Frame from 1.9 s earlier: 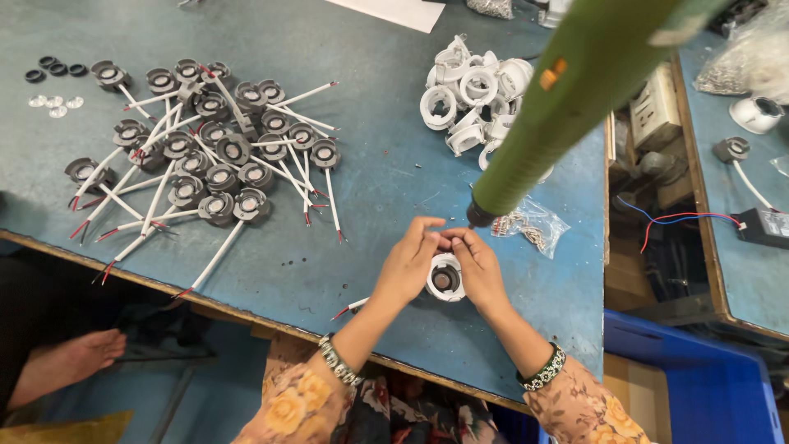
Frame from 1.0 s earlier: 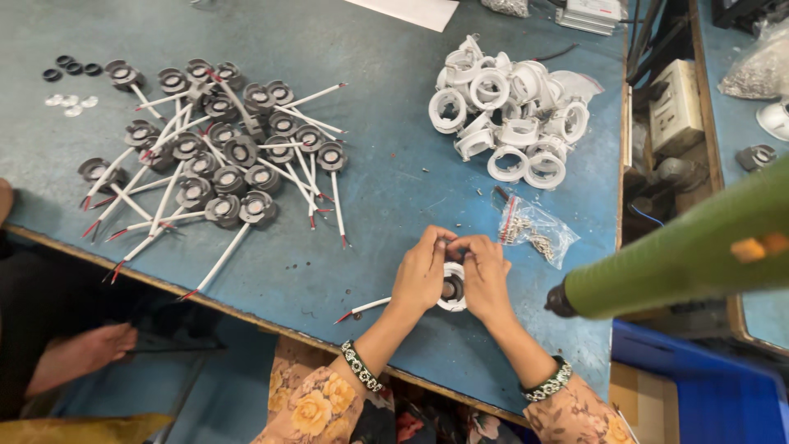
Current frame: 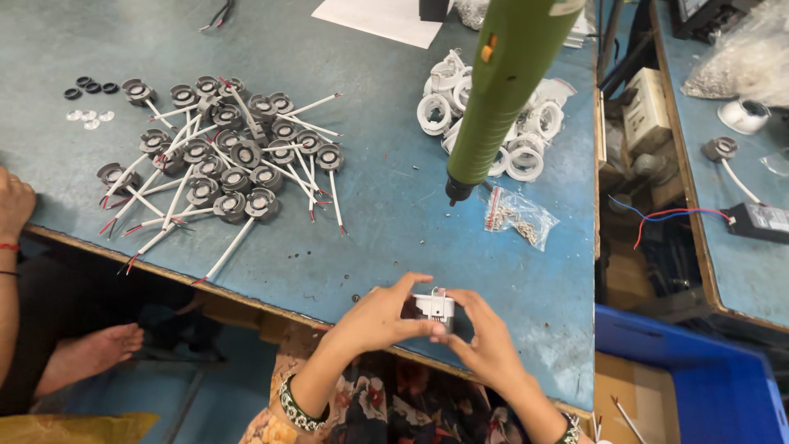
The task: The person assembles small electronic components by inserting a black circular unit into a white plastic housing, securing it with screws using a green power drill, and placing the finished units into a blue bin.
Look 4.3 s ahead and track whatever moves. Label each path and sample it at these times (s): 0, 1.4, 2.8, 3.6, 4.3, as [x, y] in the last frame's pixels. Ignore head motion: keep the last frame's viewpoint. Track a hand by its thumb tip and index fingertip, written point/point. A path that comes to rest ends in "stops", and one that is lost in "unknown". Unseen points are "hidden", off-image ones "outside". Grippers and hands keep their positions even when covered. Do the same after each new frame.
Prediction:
white housing assembly with grey core and cable: [434, 310] [413, 298] [404, 291] stops
clear plastic bag of screws: [519, 216] [519, 216] [504, 203] [499, 200] [495, 195]
left hand: [439, 333]/[426, 279] [421, 316]/[414, 278] [414, 311]/[403, 266] stops
right hand: [443, 336]/[444, 291] [460, 325]/[473, 274] [501, 213]/[507, 197] [491, 211]/[501, 192] [501, 213]/[500, 193]

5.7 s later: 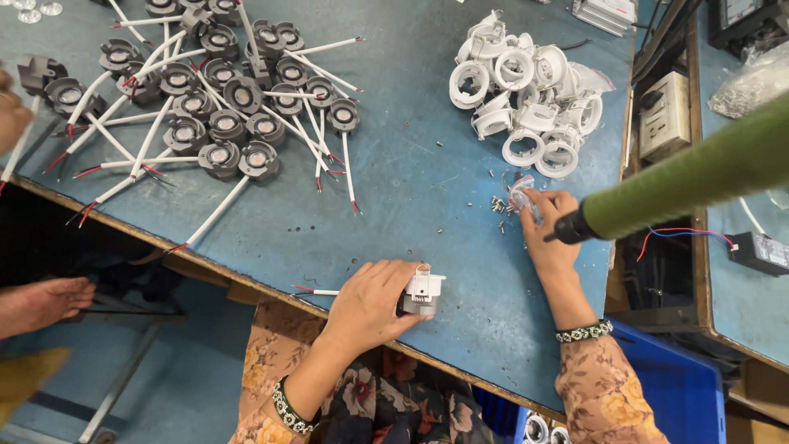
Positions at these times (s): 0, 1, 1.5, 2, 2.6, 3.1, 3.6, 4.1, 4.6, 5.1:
clear plastic bag of screws: [524, 197] [530, 196] [533, 200] [533, 200] [530, 210] [531, 198] [532, 199] [531, 203] [560, 221] [554, 241]
right hand: [524, 208]/[528, 192] [525, 211]/[530, 193] [527, 213]/[530, 194] [528, 214]/[531, 193] [527, 216]/[533, 203] [529, 215]/[532, 195] [530, 213]/[533, 192] [530, 214]/[533, 194] [557, 223]/[562, 209] [549, 211]/[557, 199]

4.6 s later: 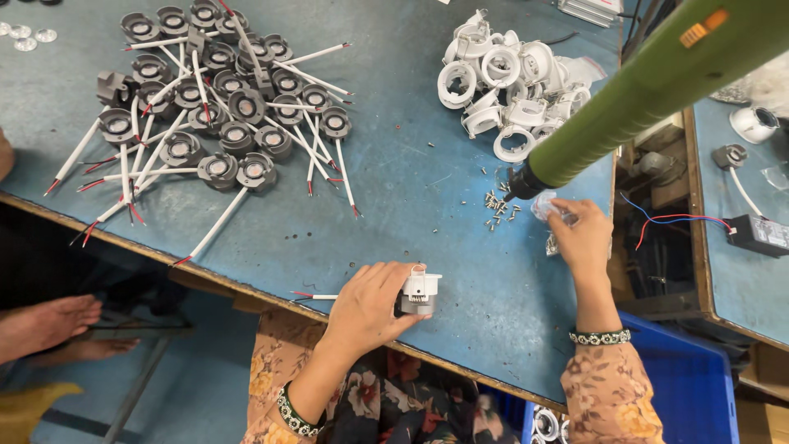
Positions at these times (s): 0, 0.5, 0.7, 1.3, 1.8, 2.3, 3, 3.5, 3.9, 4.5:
white housing assembly with grey core and cable: [419, 292] [420, 292] [421, 292] [424, 293] [444, 304] [451, 303] stops
green electric screwdriver: [641, 92] [641, 92] [641, 92] [641, 92] [641, 92] [641, 92] [641, 92] [721, 235] [668, 319] [626, 300]
clear plastic bag of screws: [547, 211] [541, 230] [540, 188] [543, 201] stops
left hand: [427, 314]/[419, 266] [426, 316]/[419, 267] [429, 317]/[420, 268] [432, 321]/[425, 263] [448, 331]/[457, 283] [460, 326]/[457, 287] [466, 330]/[463, 283] [464, 330]/[462, 282] [465, 331]/[469, 285] [466, 326]/[469, 283]
right hand: [551, 213]/[556, 198] [542, 202]/[549, 190] [538, 203]/[553, 179] [512, 223]/[514, 217] [511, 226]/[514, 220] [462, 313]/[463, 303] [473, 299]/[481, 279] outside/[776, 162] outside/[658, 287] [754, 377]/[618, 287]

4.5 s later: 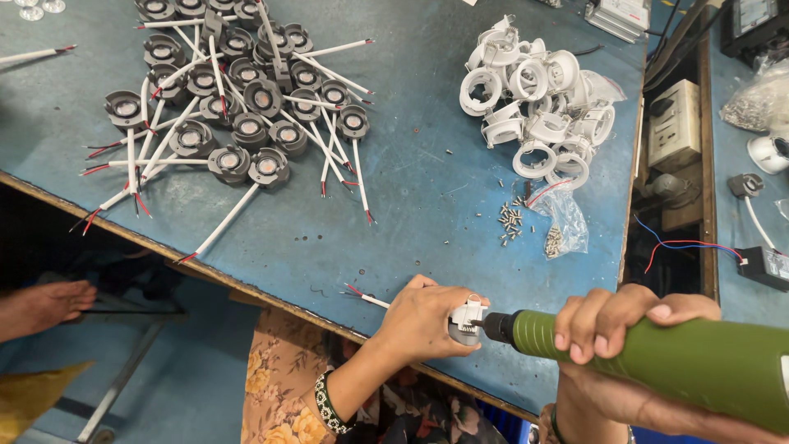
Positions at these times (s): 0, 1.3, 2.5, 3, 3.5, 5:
white housing assembly with grey core and cable: [466, 322] [472, 319] [536, 377] [455, 347] [448, 354] [448, 346]
green electric screwdriver: [660, 352] [572, 315] [746, 174] stops
left hand: [476, 349]/[481, 305] [475, 333]/[481, 300] [547, 435]/[535, 351] [463, 391]/[464, 317] [468, 388]/[470, 332] [462, 373]/[465, 325]
right hand: [786, 442]/[647, 333] [637, 320]/[626, 323] [525, 402]/[542, 349] [465, 371]/[480, 328] [461, 371]/[476, 334] [497, 241]/[501, 235]

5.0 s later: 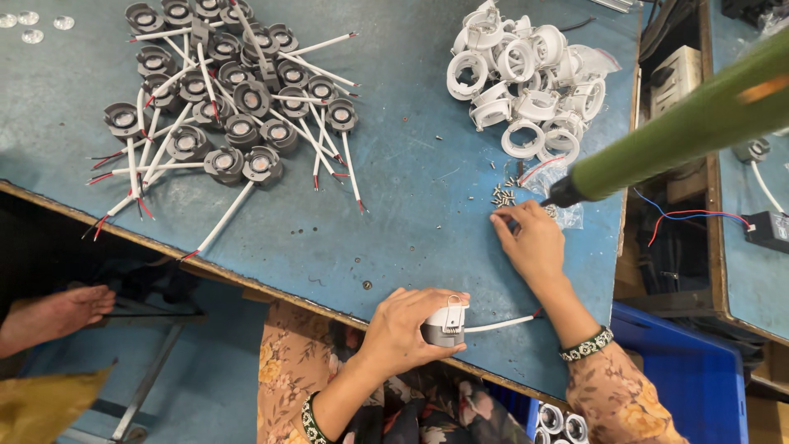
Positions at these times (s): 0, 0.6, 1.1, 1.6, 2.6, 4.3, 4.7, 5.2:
green electric screwdriver: [690, 127] [690, 127] [690, 127] [642, 210] [568, 336] [469, 281] [586, 305] [733, 168]
left hand: [460, 348]/[461, 302] [462, 342]/[457, 300] [459, 345]/[460, 298] [462, 344]/[466, 299] [467, 341]/[469, 299] [465, 327]/[462, 287] [462, 340]/[458, 294] [442, 351]/[464, 332]
right hand: [493, 221]/[497, 215] [463, 328]/[463, 324] [471, 311]/[483, 282] unknown

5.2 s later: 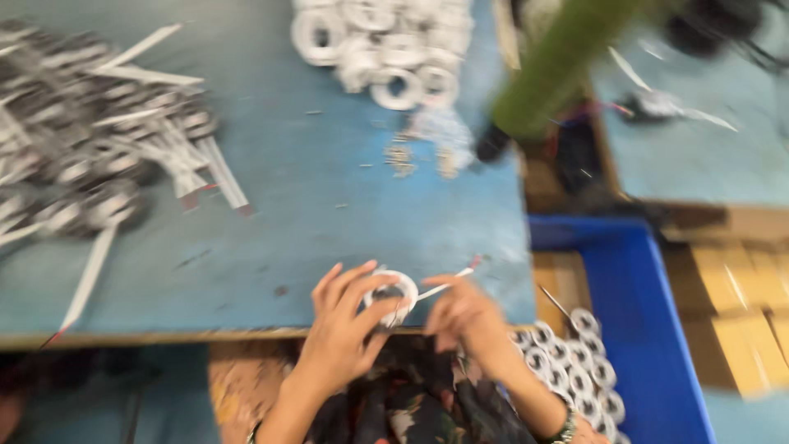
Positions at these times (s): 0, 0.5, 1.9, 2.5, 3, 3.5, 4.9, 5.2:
white housing assembly with grey core and cable: [390, 297] [568, 326] [535, 312] hidden hidden hidden hidden hidden
dark grey round unit with white cable: [195, 121] [195, 121] [195, 121] [195, 121] [189, 104] [388, 250] [391, 258] [391, 258]
left hand: [385, 329]/[398, 304] [542, 358]/[594, 336] [530, 342]/[539, 291] [385, 271]/[377, 245] [221, 118]/[174, 97] [398, 283]/[409, 232] [310, 232]/[304, 201] [308, 246]/[303, 161]
right hand: [453, 306]/[424, 281] [561, 343]/[548, 304] [527, 304]/[535, 294] [528, 272]/[538, 266] [507, 269]/[503, 249] [479, 265]/[473, 254] stops

